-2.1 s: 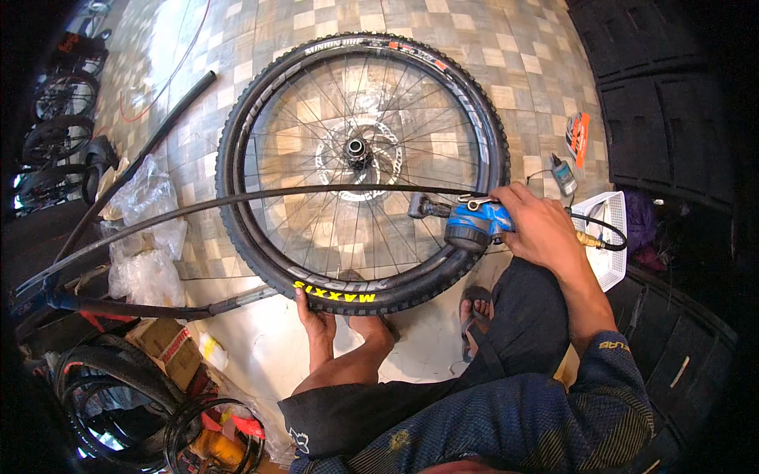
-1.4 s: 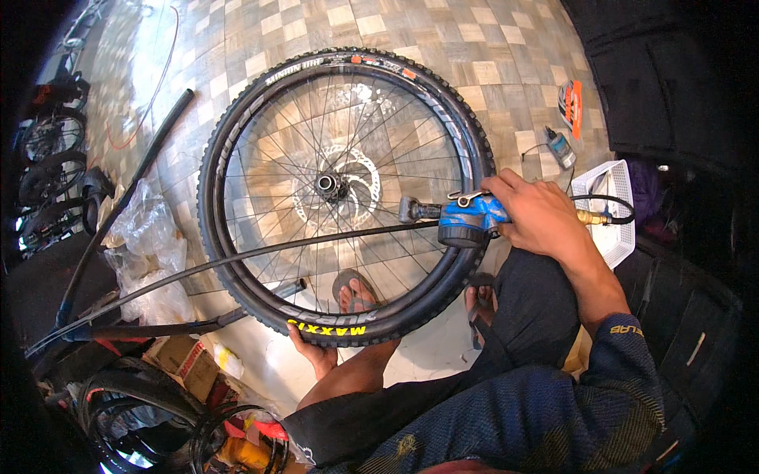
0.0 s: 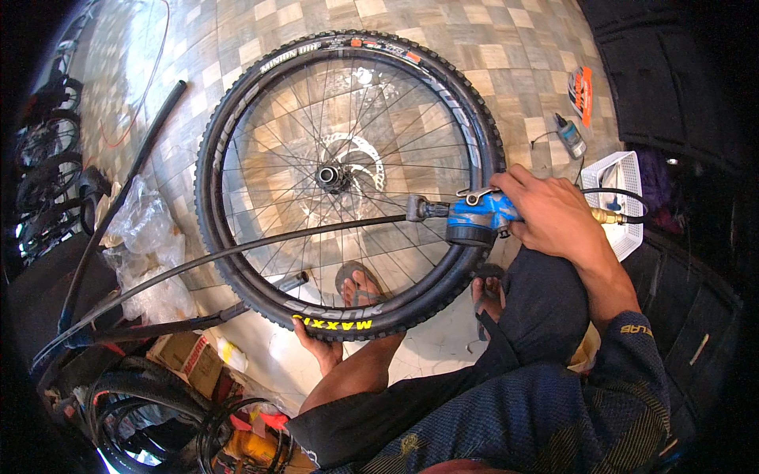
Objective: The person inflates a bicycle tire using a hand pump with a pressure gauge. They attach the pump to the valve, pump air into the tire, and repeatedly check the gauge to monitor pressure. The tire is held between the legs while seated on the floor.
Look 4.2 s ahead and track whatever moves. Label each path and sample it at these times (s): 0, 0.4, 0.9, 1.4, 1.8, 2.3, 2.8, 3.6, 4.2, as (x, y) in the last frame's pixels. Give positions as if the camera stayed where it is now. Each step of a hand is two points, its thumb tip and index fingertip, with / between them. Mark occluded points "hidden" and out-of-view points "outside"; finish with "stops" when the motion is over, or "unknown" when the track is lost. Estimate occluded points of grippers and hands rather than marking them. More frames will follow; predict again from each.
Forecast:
blue tire inflator with pressure gauge and hose: (479, 217) (481, 214) (478, 210) (473, 201) (467, 201) stops
right hand: (520, 222)/(500, 183) (521, 221)/(502, 182) (519, 217)/(500, 179) (514, 210)/(492, 172) (508, 208)/(487, 171) (508, 211)/(487, 171) (507, 211)/(484, 171) (501, 213)/(481, 173) (499, 208)/(480, 170)

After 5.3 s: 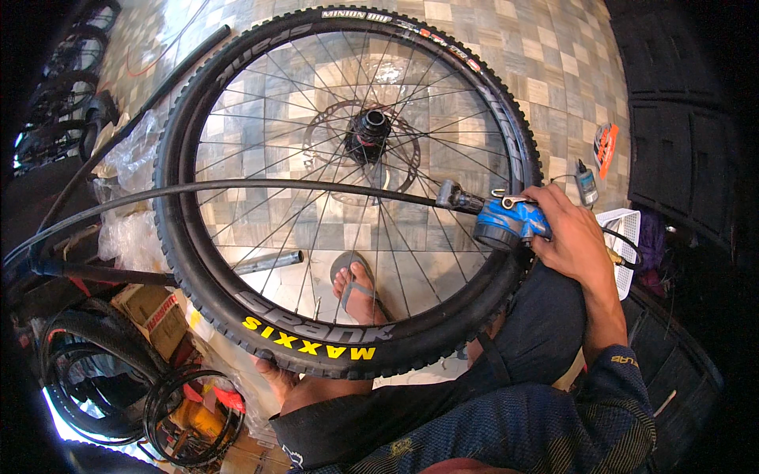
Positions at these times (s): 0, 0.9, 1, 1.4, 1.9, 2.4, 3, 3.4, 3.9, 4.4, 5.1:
bicycle wheel with black Maxxis tire: (353, 166) (366, 164) (366, 164) (365, 164) (369, 164) (366, 165) (366, 166) (367, 166) (383, 162) (373, 162) (370, 161)
blue tire inflator with pressure gauge and hose: (508, 220) (518, 220) (519, 220) (518, 219) (519, 221) (518, 222) (517, 222) (518, 223) (526, 226) stops
left hand: (358, 270)/(348, 264) (331, 290)/(332, 283) (323, 296)/(327, 287) (306, 310)/(315, 297) (367, 266)/(352, 270) (366, 267)/(352, 269) (367, 266)/(351, 271) (367, 267)/(351, 271) (315, 298)/(321, 285) (263, 300)/(278, 290) (268, 294)/(281, 281)
right hand: (540, 236)/(531, 194) (549, 238)/(542, 195) (549, 238)/(542, 195) (549, 236)/(541, 193) (550, 238)/(543, 194) (549, 238)/(543, 194) (550, 239)/(542, 194) (549, 239)/(542, 195) (556, 243)/(550, 199) (560, 246)/(548, 201) (567, 247)/(556, 200)

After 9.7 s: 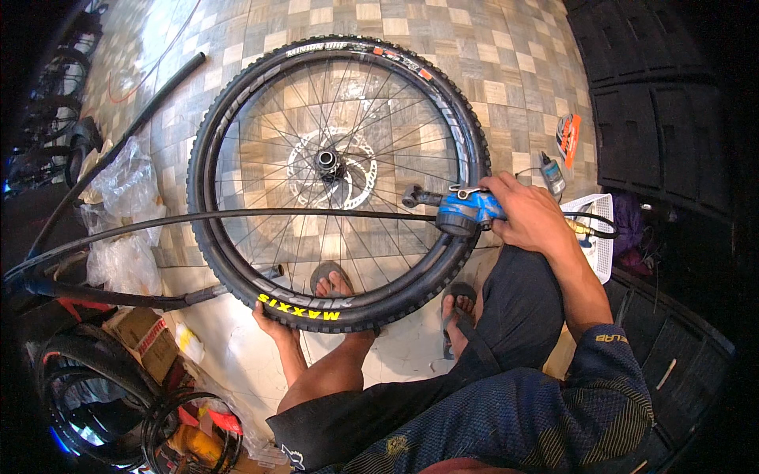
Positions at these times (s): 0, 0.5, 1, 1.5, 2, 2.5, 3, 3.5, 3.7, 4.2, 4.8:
bicycle wheel with black Maxxis tire: (333, 172) (333, 172) (333, 171) (332, 172) (333, 172) (334, 171) (339, 177) (321, 178) (325, 172) (313, 188) (309, 188)
blue tire inflator with pressure gauge and hose: (467, 211) (466, 211) (465, 210) (465, 211) (464, 211) (465, 210) (463, 207) (384, 262) (386, 260) (355, 262) (344, 275)
left hand: (253, 303)/(266, 287) (253, 303)/(266, 288) (253, 303)/(266, 287) (254, 303)/(266, 288) (254, 305)/(266, 291) (255, 303)/(266, 291) (266, 300)/(275, 293) (252, 303)/(264, 280) (279, 278)/(288, 268) (300, 271)/(310, 246) (267, 272)/(312, 244)
right hand: (499, 222)/(488, 185) (498, 223)/(487, 186) (498, 222)/(486, 185) (497, 223)/(485, 185) (495, 221)/(483, 185) (497, 222)/(484, 186) (491, 218)/(475, 181) (410, 282)/(400, 264) (405, 288)/(394, 278) (386, 266)/(365, 233) (377, 267)/(354, 242)

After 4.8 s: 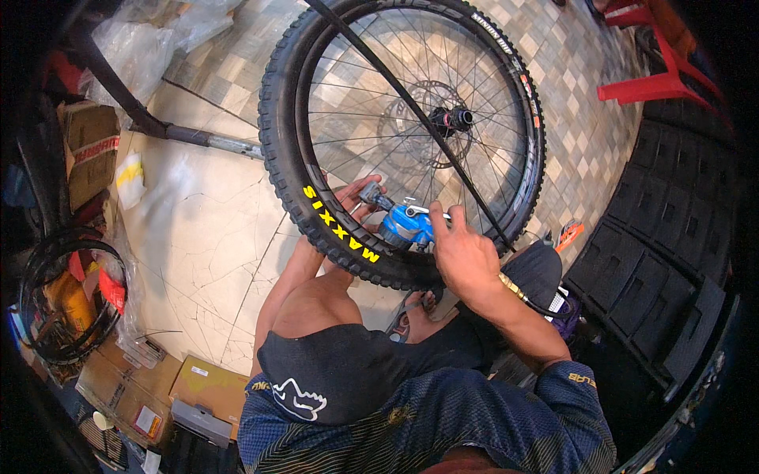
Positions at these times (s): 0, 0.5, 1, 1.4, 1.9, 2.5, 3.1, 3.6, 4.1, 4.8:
blue tire inflator with pressure gauge and hose: (408, 226) (397, 240) (393, 235) (380, 233) (378, 229) (378, 229) (375, 228) (377, 226) (378, 226) (379, 221)
left hand: (317, 170)/(376, 177) (329, 179)/(363, 187) (331, 183)/(360, 189) (320, 187)/(350, 189) (268, 189)/(282, 181) (278, 190)/(279, 181) (274, 186)/(278, 182) (263, 190)/(269, 180) (264, 188)/(271, 176) (272, 181)/(277, 165)
right hand: (446, 239)/(440, 206) (421, 264)/(424, 231) (395, 263)/(405, 257) (396, 264)/(406, 265) (394, 259)/(404, 264) (394, 261)/(406, 266) (388, 259)/(405, 266) (384, 260)/(400, 267) (388, 259)/(405, 267) (384, 254)/(400, 262)

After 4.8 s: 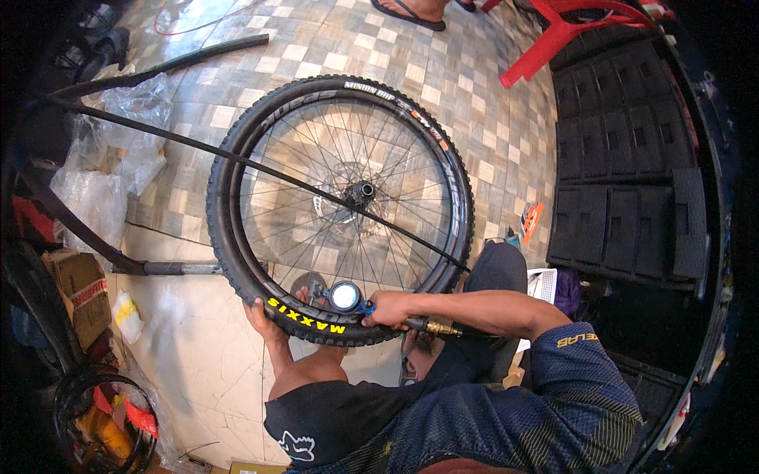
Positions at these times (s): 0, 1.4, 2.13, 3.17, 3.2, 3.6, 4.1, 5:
bicycle wheel with black Maxxis tire: (349, 203) (350, 201) (344, 208) (344, 218) (346, 215) (350, 204) stops
blue tire inflator with pressure gauge and hose: (349, 299) (351, 298) (354, 303) (344, 318) (343, 317) (345, 307) stops
left hand: (254, 298)/(254, 283) (261, 298)/(257, 282) (259, 303)/(255, 287) (252, 314)/(254, 296) (253, 314)/(254, 295) (259, 305)/(256, 290) stops

